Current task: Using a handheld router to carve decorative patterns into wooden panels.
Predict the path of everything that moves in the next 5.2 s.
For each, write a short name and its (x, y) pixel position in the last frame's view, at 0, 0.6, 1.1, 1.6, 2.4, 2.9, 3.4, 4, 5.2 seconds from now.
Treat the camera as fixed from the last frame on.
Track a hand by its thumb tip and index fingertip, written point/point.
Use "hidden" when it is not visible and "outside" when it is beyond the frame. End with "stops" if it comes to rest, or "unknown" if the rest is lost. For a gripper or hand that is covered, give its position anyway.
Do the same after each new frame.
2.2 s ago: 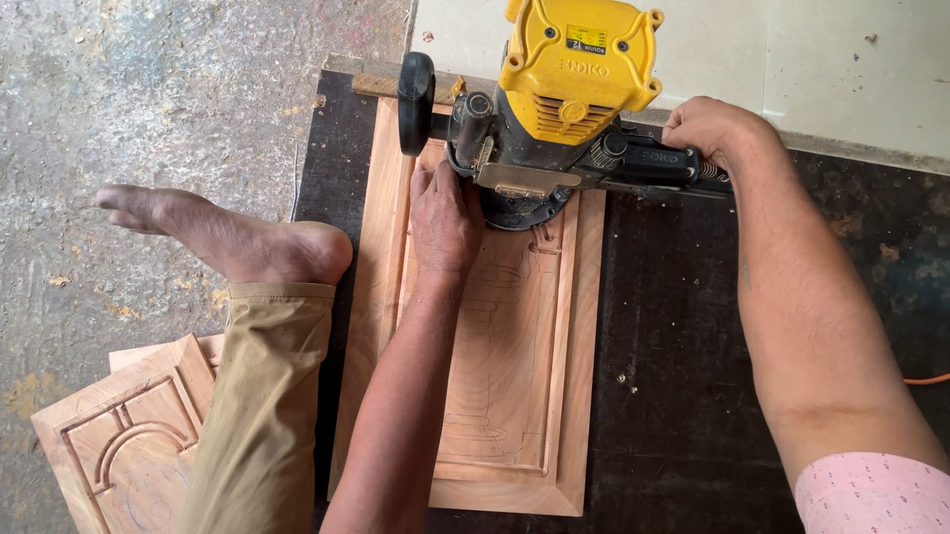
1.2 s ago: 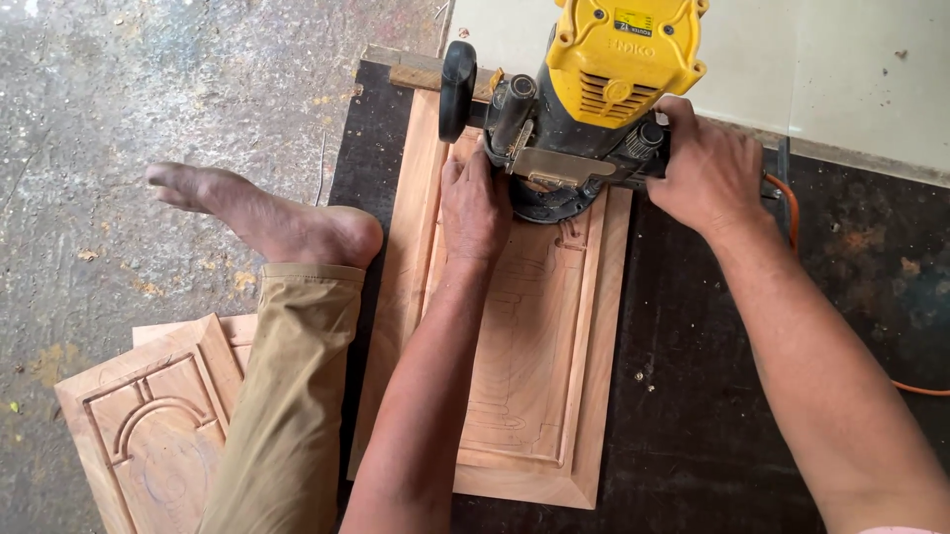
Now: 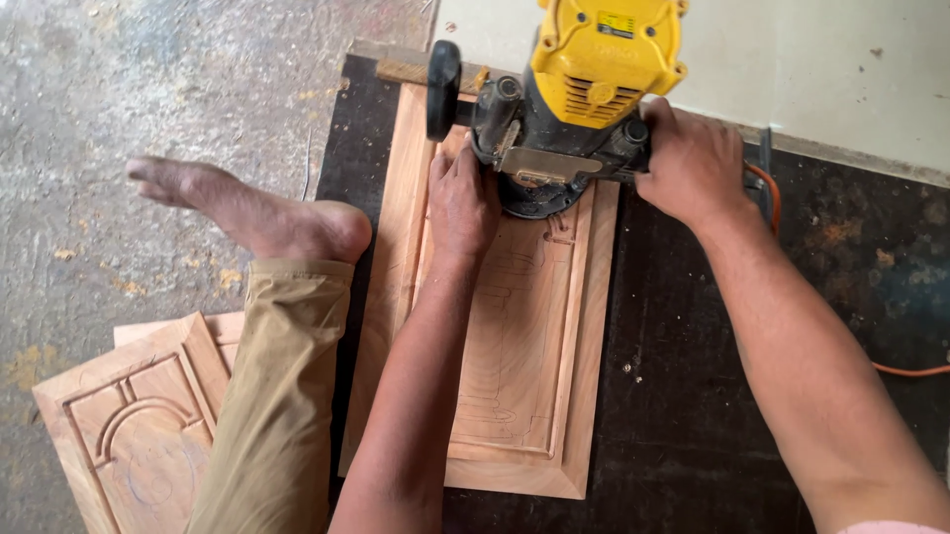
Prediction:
yellow and black plunge router: (564, 119) (571, 110) (579, 108) (590, 115) (586, 137) (581, 136) (587, 132) (594, 116) (785, 250)
left hand: (486, 164)/(476, 133) (491, 161)/(480, 133) (497, 162)/(485, 138) (503, 167)/(491, 145) (499, 184)/(494, 162) (496, 182)/(488, 152) (498, 178)/(488, 151) (500, 172)/(484, 146) (483, 170)/(483, 155)
right hand: (641, 168)/(650, 119) (643, 170)/(654, 105) (654, 169)/(659, 102) (657, 175)/(671, 112) (656, 184)/(670, 144) (652, 181)/(656, 143) (655, 173)/(662, 140) (663, 182)/(666, 126) (755, 357)/(764, 341)

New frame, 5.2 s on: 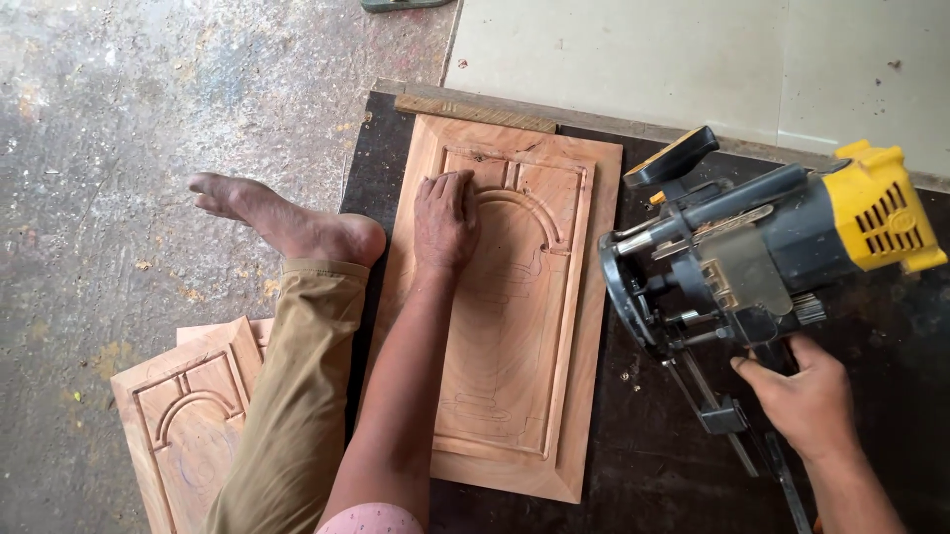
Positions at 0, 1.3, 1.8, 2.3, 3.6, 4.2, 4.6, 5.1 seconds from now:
yellow and black plunge router: (764, 252) (555, 125) (559, 122) (563, 121) (568, 117) (568, 120) stops
left hand: (469, 187)/(469, 174) (487, 186)/(471, 162) (487, 180)/(471, 157) stops
right hand: (742, 359)/(752, 344) (622, 178)/(620, 135) (626, 177)/(628, 143) (628, 173)/(625, 134) (631, 183)/(630, 140) (627, 179)/(629, 148) (628, 179)/(630, 146) (632, 182)/(630, 139)

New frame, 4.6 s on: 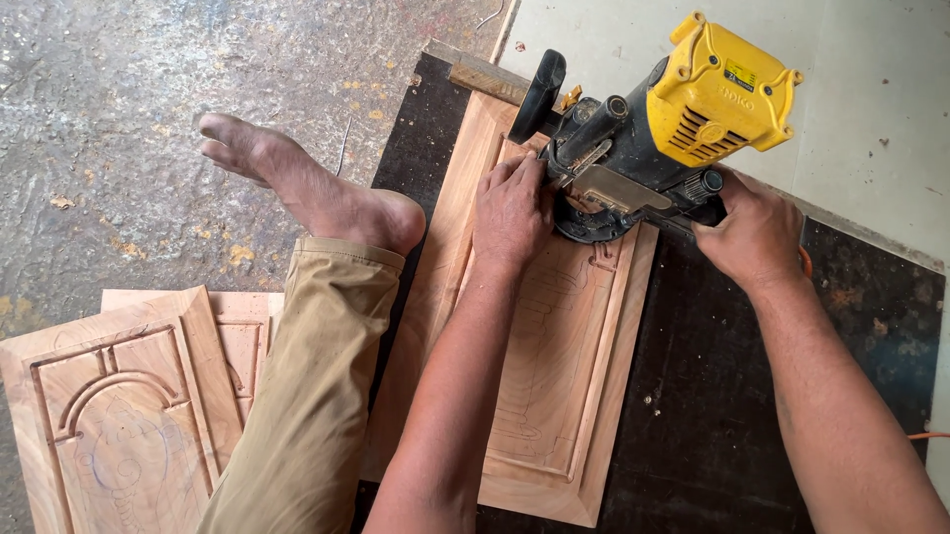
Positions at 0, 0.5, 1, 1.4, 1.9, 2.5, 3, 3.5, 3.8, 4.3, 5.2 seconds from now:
yellow and black plunge router: (653, 144) (652, 146) (649, 148) (645, 148) (648, 137) (644, 143) (629, 153) (605, 155) (594, 154) stops
left hand: (548, 187)/(542, 161) (548, 187)/(541, 160) (546, 181)/(540, 159) (547, 183)/(538, 157) (558, 179)/(541, 161) (551, 182)/(538, 157) (543, 184)/(537, 157) (534, 182)/(529, 167) stops
right hand: (694, 209)/(706, 179) (695, 213)/(705, 172) (692, 211)/(705, 175) (689, 210)/(703, 174) (695, 212)/(704, 179) (688, 216)/(699, 170) (685, 203)/(696, 162) (677, 205)/(697, 144) (697, 167)/(707, 175) (689, 185)/(713, 180) (688, 191)/(694, 201)

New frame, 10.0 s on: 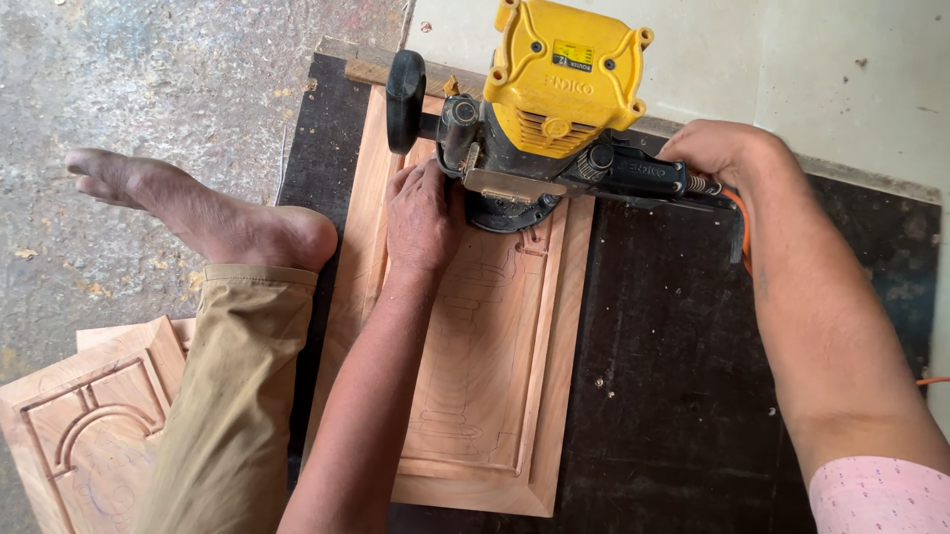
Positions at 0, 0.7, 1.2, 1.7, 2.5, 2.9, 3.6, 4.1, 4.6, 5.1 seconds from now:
yellow and black plunge router: (534, 142) (568, 138) (575, 141) (558, 139) (560, 131) (557, 133) (560, 131) (562, 131) (559, 146) (560, 148)
left hand: (456, 182)/(453, 166) (453, 182)/(440, 147) (461, 186)/(446, 151) (465, 182)/(449, 144) (462, 186)/(448, 149) (465, 184)/(453, 153) (469, 183)/(457, 155) (471, 188)/(458, 160) (464, 193)/(461, 164) (468, 193)/(466, 164)
right hand: (653, 168)/(652, 174) (665, 151)/(678, 149) (660, 134)/(687, 131) (625, 199)/(645, 132) (618, 189)/(629, 134) (615, 186)/(625, 142) (619, 181)/(626, 139) (621, 185)/(630, 138) (613, 202)/(633, 161) (614, 196)/(640, 163)

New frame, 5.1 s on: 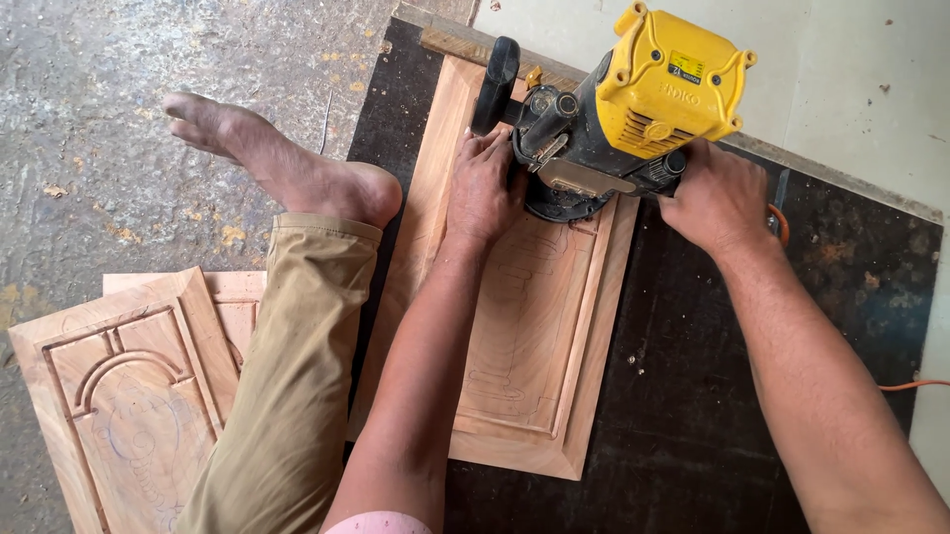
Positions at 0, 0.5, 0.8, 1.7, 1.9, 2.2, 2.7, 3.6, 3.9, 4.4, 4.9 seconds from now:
yellow and black plunge router: (615, 133) (612, 135) (614, 130) (614, 121) (617, 121) (618, 119) (615, 114) stops
right hand: (657, 185)/(686, 155) (660, 188)/(679, 151) (661, 191)/(681, 146) (662, 184)/(684, 137) (664, 179)/(687, 136) (665, 181)/(686, 135) (665, 181)/(685, 132) stops

